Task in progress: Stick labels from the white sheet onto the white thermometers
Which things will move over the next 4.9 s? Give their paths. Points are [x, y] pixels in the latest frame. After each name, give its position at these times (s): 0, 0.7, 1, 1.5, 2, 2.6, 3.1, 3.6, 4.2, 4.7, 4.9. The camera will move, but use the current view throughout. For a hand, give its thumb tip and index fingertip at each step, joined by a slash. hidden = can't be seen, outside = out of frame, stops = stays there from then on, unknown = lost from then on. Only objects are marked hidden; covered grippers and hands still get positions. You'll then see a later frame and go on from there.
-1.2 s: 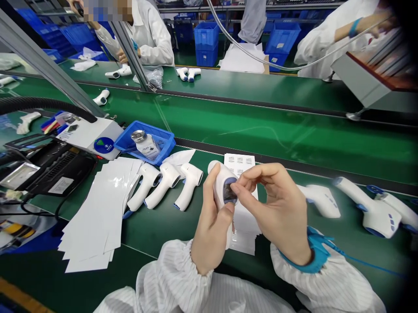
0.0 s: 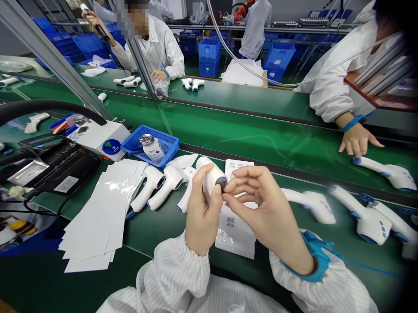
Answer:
white thermometer with blue trim: [213, 184] [226, 206] [228, 199] [227, 203] [218, 195] [219, 194] [209, 181] [213, 197] [225, 163] [265, 86] [265, 86]
white thermometer with blue trim: [389, 172] [389, 172] [389, 172] [389, 172] [389, 172] [389, 172] [389, 172] [389, 172] [389, 172] [276, 138] [280, 143]
small clear printed label: [221, 183] [227, 193] [225, 189] [226, 193] [224, 188] [225, 189] [220, 186] [218, 188] [217, 167] hidden hidden
left hand: [216, 185]/[212, 167] [234, 212]/[223, 168] [239, 211]/[220, 167] [229, 200]/[217, 166] [222, 192]/[212, 163] [223, 194]/[214, 164] [216, 190]/[210, 167] [213, 185]/[212, 166] [230, 193]/[202, 156] [211, 183]/[211, 179] [213, 176]/[211, 170]
right hand: [225, 194]/[235, 176] [226, 176]/[222, 177] [212, 205]/[213, 170] [232, 180]/[224, 171] [230, 187]/[238, 184] [230, 184]/[240, 179] [225, 195]/[232, 185] [227, 185]/[236, 173] [219, 182]/[216, 168] [268, 140]/[274, 134] [282, 150]/[285, 146]

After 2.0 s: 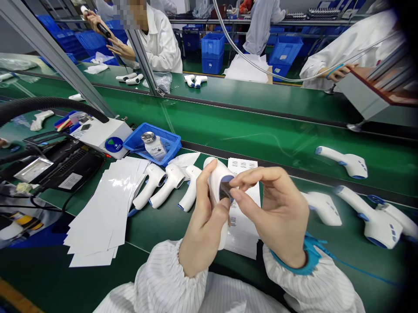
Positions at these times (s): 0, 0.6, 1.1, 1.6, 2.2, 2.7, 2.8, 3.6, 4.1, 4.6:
white thermometer with blue trim: [221, 198] [222, 197] [211, 183] [215, 200] [228, 164] [274, 81] stops
white thermometer with blue trim: [346, 162] [346, 162] [346, 162] [346, 162] [346, 162] [281, 136] [286, 141] [247, 214] [246, 203] [242, 204]
small clear printed label: [226, 189] [227, 189] [223, 186] [220, 189] [219, 167] hidden hidden hidden hidden hidden
small clear printed label: hidden hidden hidden hidden hidden hidden hidden hidden [254, 184] [247, 197]
left hand: [224, 193]/[214, 163] [225, 195]/[216, 164] [218, 191]/[212, 167] [215, 185]/[214, 166] [232, 193]/[204, 155] [212, 182]/[213, 178] [215, 175]/[213, 169] [243, 197]/[224, 176] [247, 191]/[231, 173] [245, 192]/[229, 174]
right hand: [233, 188]/[242, 185] [233, 184]/[244, 180] [227, 196]/[235, 186] [229, 186]/[239, 174] [221, 182]/[218, 167] [272, 138]/[278, 133] [286, 149]/[290, 145] [246, 216]/[244, 201] [258, 181]/[254, 183] [256, 199]/[254, 204]

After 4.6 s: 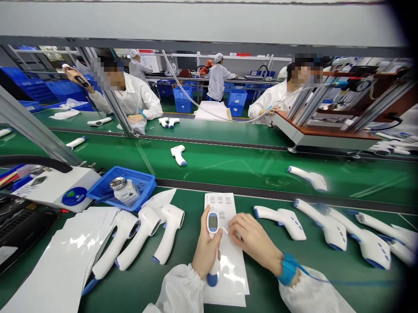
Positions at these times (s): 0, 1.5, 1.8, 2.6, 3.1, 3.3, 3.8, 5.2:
white thermometer with blue trim: [213, 242] [213, 240] [213, 240] [213, 240] [211, 236] [210, 237] [199, 224] [190, 153]
white thermometer with blue trim: [310, 178] [310, 178] [310, 178] [310, 178] [310, 178] [310, 178] [310, 178] [207, 237]
small clear printed label: [225, 230] [214, 220] [215, 221] [214, 220] [214, 220] [211, 220] [201, 214] hidden
right hand: [234, 230]/[232, 236] [216, 215]/[216, 218] [217, 216]/[216, 218] [216, 215]/[215, 216] [214, 209]/[215, 211] [211, 214]/[210, 209] [202, 255]/[197, 226] [225, 213]/[222, 211]

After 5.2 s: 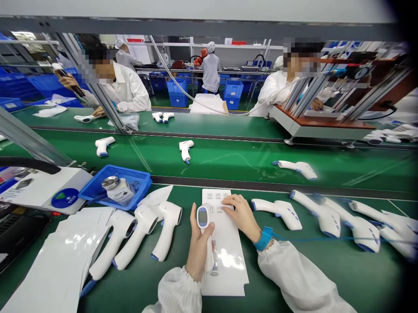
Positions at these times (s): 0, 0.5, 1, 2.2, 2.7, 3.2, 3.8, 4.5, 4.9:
white thermometer with blue trim: [205, 233] [209, 221] [207, 221] [206, 220] [205, 220] [206, 220] [203, 216] [185, 150] [185, 150]
white thermometer with blue trim: [297, 168] [297, 168] [297, 168] [297, 168] [297, 168] [297, 168] [297, 168] [225, 162] [214, 228]
small clear printed label: [220, 209] [216, 208] [213, 217] [208, 205] [208, 206] [209, 207] [205, 204] hidden hidden
left hand: [211, 220]/[194, 206] [216, 211]/[202, 194] [217, 210]/[203, 193] [212, 213]/[202, 194] [210, 212]/[201, 195] [210, 213]/[202, 196] [207, 205]/[198, 191] [195, 205]/[197, 197] [217, 214]/[214, 198]
right hand: [223, 207]/[220, 206] [218, 203]/[217, 206] [218, 220]/[219, 223] [210, 200]/[210, 203] [209, 199]/[210, 202] [205, 197]/[206, 199] [209, 216]/[205, 196] [229, 167]/[235, 158] [224, 213]/[214, 194]

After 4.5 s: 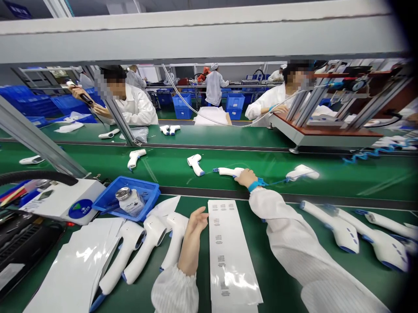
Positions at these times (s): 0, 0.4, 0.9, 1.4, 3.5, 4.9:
white thermometer with blue trim: [232, 173] [223, 241] [204, 221] [204, 220] [224, 247] [219, 245]
small clear printed label: hidden hidden [217, 222] [219, 247] [225, 230] [220, 228]
left hand: [204, 217]/[205, 209] [226, 227]/[222, 210] [212, 212]/[196, 198] [214, 214]/[200, 197] [226, 236]/[218, 216] [221, 226]/[215, 214]
right hand: [235, 178]/[241, 169] [233, 225]/[222, 206] [219, 218]/[216, 219] [224, 251]/[224, 251] [227, 225]/[228, 227] [226, 220]/[228, 214]

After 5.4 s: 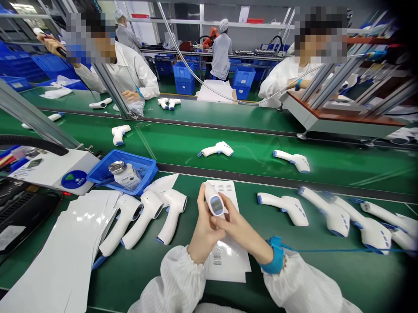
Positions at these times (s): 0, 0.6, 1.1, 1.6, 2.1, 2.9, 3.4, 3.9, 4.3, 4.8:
white thermometer with blue trim: [215, 206] [242, 140] stops
white thermometer with blue trim: [217, 150] [206, 148] [201, 212] [200, 208] [204, 209] [222, 226] stops
small clear printed label: hidden hidden hidden [214, 216] [215, 239] [222, 210] stops
left hand: [231, 225]/[205, 185] [220, 213]/[223, 203] [205, 202]/[198, 182] [210, 200]/[195, 183] [214, 203]/[200, 183] [228, 224]/[216, 195] [226, 221]/[215, 196] [226, 221]/[215, 196] [223, 218]/[214, 196] [222, 216]/[214, 197]
right hand: [212, 214]/[214, 195] [215, 148]/[218, 144] [212, 195]/[202, 178] [217, 211]/[213, 213] [221, 243]/[224, 244] [224, 204]/[224, 206] [224, 204]/[224, 207] [224, 203]/[223, 206] [224, 204]/[224, 207] [224, 204]/[223, 203]

